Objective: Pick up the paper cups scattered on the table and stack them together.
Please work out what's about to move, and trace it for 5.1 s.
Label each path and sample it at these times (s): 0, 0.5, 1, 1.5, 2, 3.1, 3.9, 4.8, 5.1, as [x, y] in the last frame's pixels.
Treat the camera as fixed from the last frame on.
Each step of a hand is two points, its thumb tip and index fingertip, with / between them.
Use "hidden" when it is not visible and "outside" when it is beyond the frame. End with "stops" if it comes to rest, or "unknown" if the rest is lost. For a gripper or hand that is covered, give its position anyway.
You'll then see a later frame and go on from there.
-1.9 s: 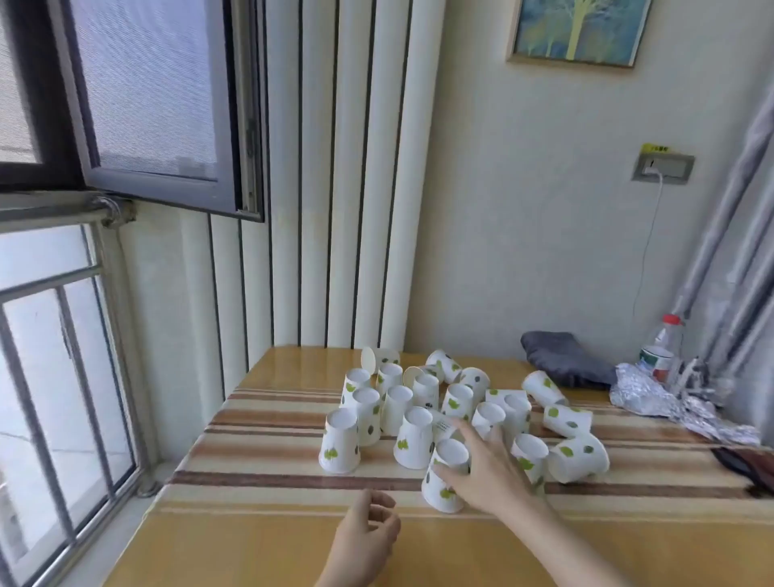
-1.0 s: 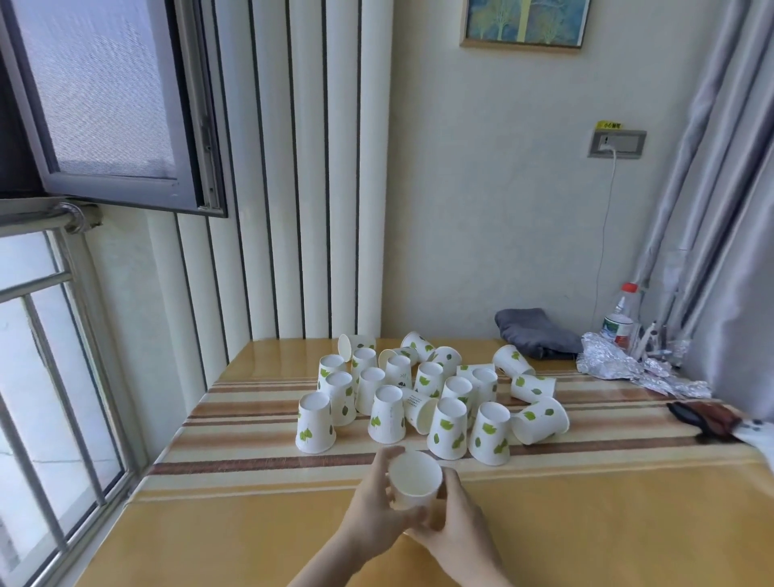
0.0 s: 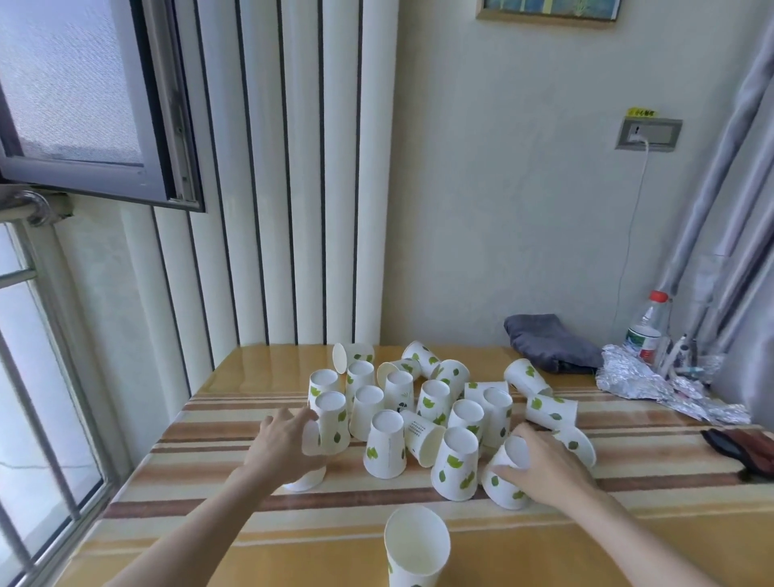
white paper cup with green leaves: [306, 458] [337, 453] [423, 523] [395, 550] hidden hidden hidden hidden hidden
white paper cup with green leaves: [508, 473] [547, 500] [537, 526] [429, 506] [412, 533] hidden hidden hidden hidden
white paper cup with green leaves: [385, 444] [385, 444] [385, 444] [385, 444] [389, 447] [384, 430] [420, 560] hidden hidden
white paper cup with green leaves: [576, 448] [576, 448] [576, 448] [576, 448] [559, 456] [490, 432] [435, 465] [421, 520] [421, 520]
white paper cup with green leaves: [331, 421] [331, 421] [331, 421] [331, 421] [331, 421] [331, 421] [331, 421] [336, 423] [312, 435]
left hand: [330, 456]/[317, 410] [360, 479]/[320, 469] [446, 568]/[420, 478] outside/[374, 479] [399, 437]/[393, 395] [390, 438]/[363, 417] [441, 538]/[420, 466] [351, 430]/[340, 389] [324, 448]/[286, 425]
right hand: [492, 462]/[511, 437] [552, 510]/[547, 516] [520, 577]/[557, 496] [409, 567]/[444, 479] [575, 433]/[604, 440] [479, 456]/[513, 398] [412, 472]/[438, 400] [431, 453]/[447, 420] [449, 464]/[477, 435]

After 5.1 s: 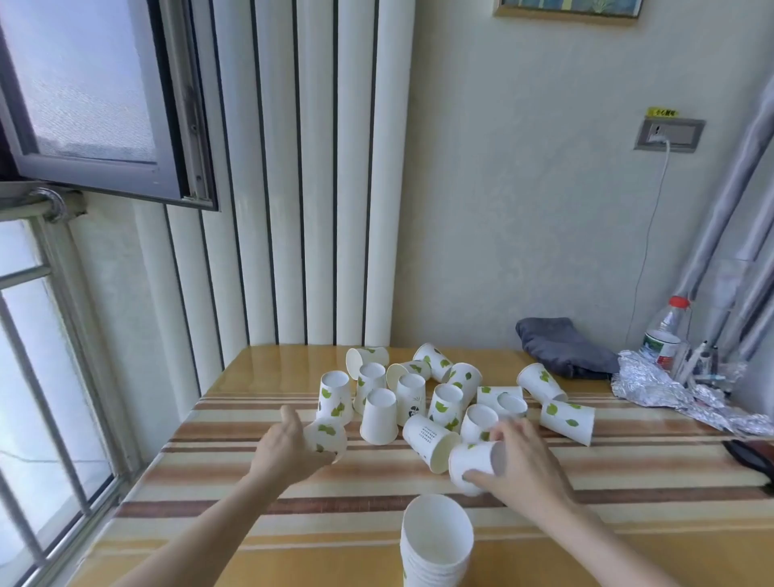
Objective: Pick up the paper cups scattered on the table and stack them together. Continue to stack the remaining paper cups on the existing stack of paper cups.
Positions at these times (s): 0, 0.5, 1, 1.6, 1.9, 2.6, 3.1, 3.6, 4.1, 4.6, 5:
white paper cup with green leaves: [324, 438] [418, 481] [442, 555] hidden hidden hidden hidden hidden hidden hidden hidden
white paper cup with green leaves: [476, 466] [557, 522] [489, 476] [433, 522] [433, 522] [433, 522] hidden hidden hidden hidden hidden
white paper cup with green leaves: [431, 443] [431, 443] [431, 443] [438, 448] [441, 453] [439, 480] hidden hidden hidden hidden hidden
white paper cup with green leaves: [478, 424] [478, 424] [478, 424] [478, 424] [474, 439] [530, 470] [448, 485] [435, 510] stops
white paper cup with green leaves: [379, 416] [379, 416] [379, 416] [379, 416] [379, 416] [379, 416] [379, 416] [379, 416] [386, 417] [362, 403] [443, 468]
white paper cup with green leaves: [512, 409] [512, 409] [512, 409] [512, 409] [512, 409] [512, 409] [512, 409] [512, 409] [504, 424] [543, 445] [554, 471]
left hand: [336, 452]/[298, 428] [440, 504]/[393, 410] [396, 464]/[394, 448] [403, 442]/[443, 413] [425, 451]/[455, 421] [463, 516]/[445, 446] [427, 480]/[444, 461] [377, 428]/[377, 397] [400, 418]/[391, 384] [379, 415]/[343, 419] [473, 514]/[445, 423]
right hand: [464, 471]/[493, 443] [558, 520]/[552, 532] [473, 516]/[509, 438] [487, 441]/[494, 406] [471, 440]/[466, 393] [523, 467]/[533, 473] [432, 542]/[460, 444] [507, 443]/[517, 401] [494, 419]/[508, 393] [539, 444]/[538, 451] [537, 496]/[568, 438]

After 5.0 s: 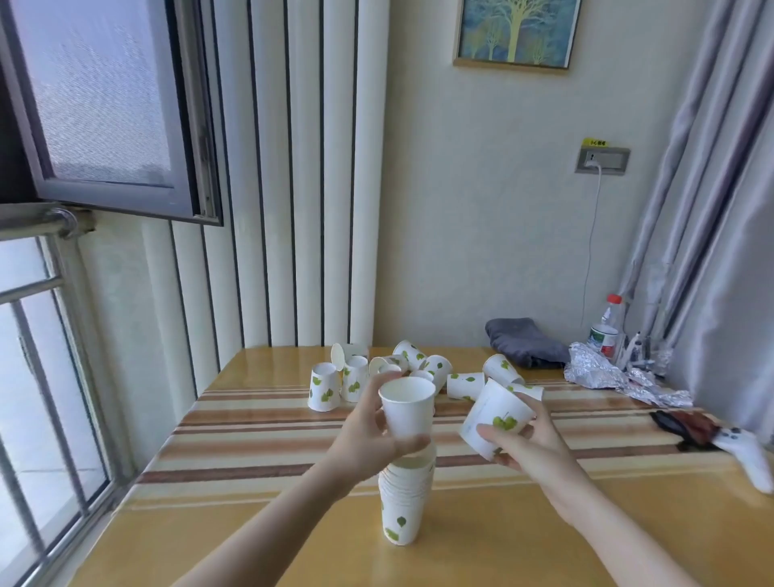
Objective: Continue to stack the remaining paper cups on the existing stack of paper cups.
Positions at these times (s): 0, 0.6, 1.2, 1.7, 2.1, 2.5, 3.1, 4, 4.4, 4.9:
white paper cup with green leaves: [496, 419] [413, 431] [411, 441] [410, 448] [410, 448] hidden hidden hidden hidden hidden
white paper cup with green leaves: [324, 387] [324, 387] [330, 381] [313, 374] [367, 350] [370, 388] [393, 382] hidden hidden [407, 436]
white paper cup with green leaves: [464, 386] [464, 386] [464, 382] [475, 383] [478, 368] [421, 410] [407, 447] hidden hidden hidden
white paper cup with green leaves: [354, 378] [354, 378] [354, 378] [354, 378] [354, 378] [354, 378] [354, 378] [360, 376] [339, 380] [377, 361]
white paper cup with green leaves: [435, 369] [435, 369] [435, 369] [435, 369] [435, 369] hidden hidden [450, 377] [455, 378] [494, 397]
left hand: [429, 438]/[409, 377] [336, 393]/[334, 395] [346, 389]/[327, 354] [322, 382]/[294, 369] [373, 353]/[364, 324] [379, 396]/[359, 351] [407, 418]/[399, 364] [365, 374]/[362, 344] [342, 388]/[327, 367] [391, 361]/[372, 333]
right hand: [477, 430]/[503, 390] [395, 457]/[418, 388] [464, 392]/[468, 352] [474, 402]/[484, 370] [471, 365]/[487, 347] [410, 406]/[419, 360] [376, 389]/[391, 342] [446, 361]/[472, 357] [443, 370]/[471, 368] [477, 402]/[504, 368]

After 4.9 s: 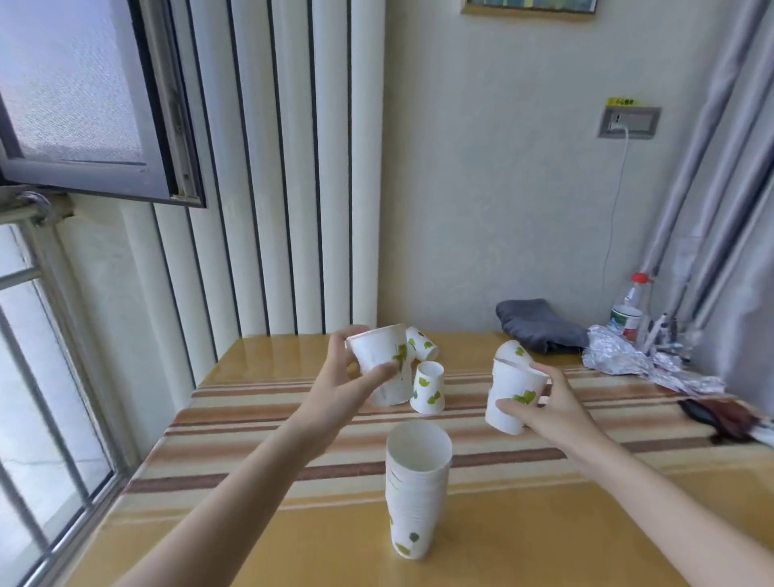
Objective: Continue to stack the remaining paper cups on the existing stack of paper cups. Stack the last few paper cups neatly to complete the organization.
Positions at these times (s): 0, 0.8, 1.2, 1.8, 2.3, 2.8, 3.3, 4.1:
white paper cup with green leaves: [382, 363] [411, 451] hidden hidden hidden hidden hidden hidden
white paper cup with green leaves: [514, 396] [428, 409] [424, 431] [423, 438] [422, 444] [422, 444] hidden hidden
white paper cup with green leaves: [395, 378] [395, 378] [395, 378] [401, 382] [379, 363] [416, 377] [425, 447] hidden
white paper cup with green leaves: [427, 387] [427, 387] [427, 387] [425, 391] [462, 381] [520, 404] [452, 379] [399, 455]
left hand: [398, 364]/[375, 330] [344, 395]/[344, 386] [394, 385]/[408, 389] [395, 390]/[412, 350] [386, 349]/[366, 361] [427, 386]/[394, 345] [383, 377]/[381, 366] [405, 370]/[374, 341]
right hand: [496, 404]/[525, 363] [416, 442]/[443, 378] [415, 455]/[436, 386] [413, 391]/[421, 355] [458, 367]/[469, 383] [503, 415]/[530, 370] [439, 416]/[471, 344] [532, 403]/[544, 366]

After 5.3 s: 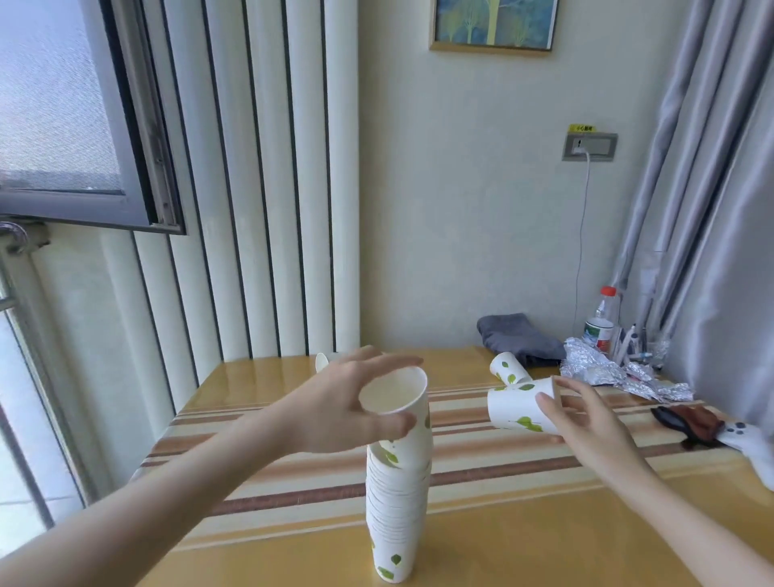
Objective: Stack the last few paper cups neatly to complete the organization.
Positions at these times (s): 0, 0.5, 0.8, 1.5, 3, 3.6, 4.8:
white paper cup with green leaves: [398, 415] [399, 460] hidden hidden hidden hidden hidden
white paper cup with green leaves: [524, 405] [402, 407] [395, 418] [404, 467] hidden hidden hidden
white paper cup with green leaves: [324, 362] [324, 362] [324, 362] [324, 362] [399, 433] hidden hidden
white paper cup with green leaves: [510, 370] [510, 370] [510, 370] hidden [491, 377] [408, 433] hidden
left hand: [410, 414]/[425, 352] [349, 370]/[364, 369] [339, 388]/[350, 386] [353, 383]/[346, 370] [413, 430]/[443, 375] [388, 389]/[410, 391] [339, 342]/[349, 357]
right hand: [536, 397]/[545, 381] [394, 400]/[394, 349] [385, 414]/[380, 364] [448, 361]/[451, 341] [472, 396]/[496, 356] [388, 460]/[405, 373] [383, 372]/[394, 336]

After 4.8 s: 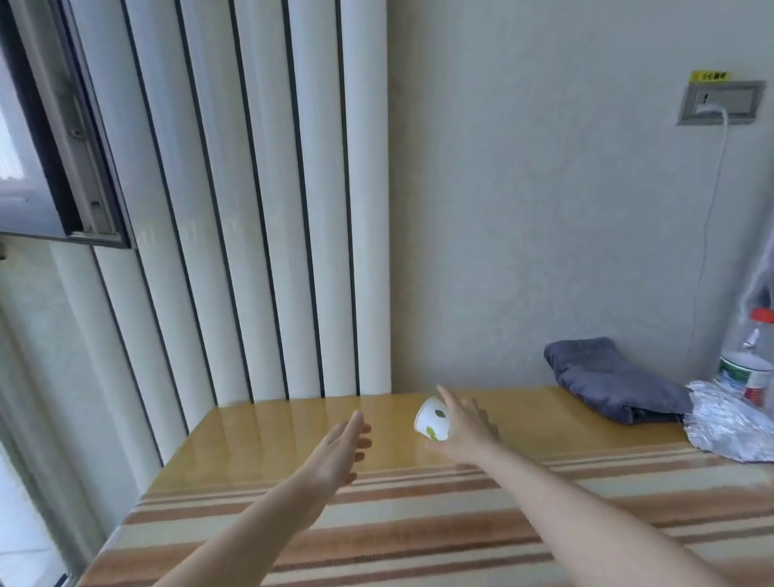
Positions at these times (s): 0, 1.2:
white paper cup with green leaves: [434, 419] outside
left hand: [360, 410]/[377, 428] outside
right hand: [426, 441]/[440, 383] outside

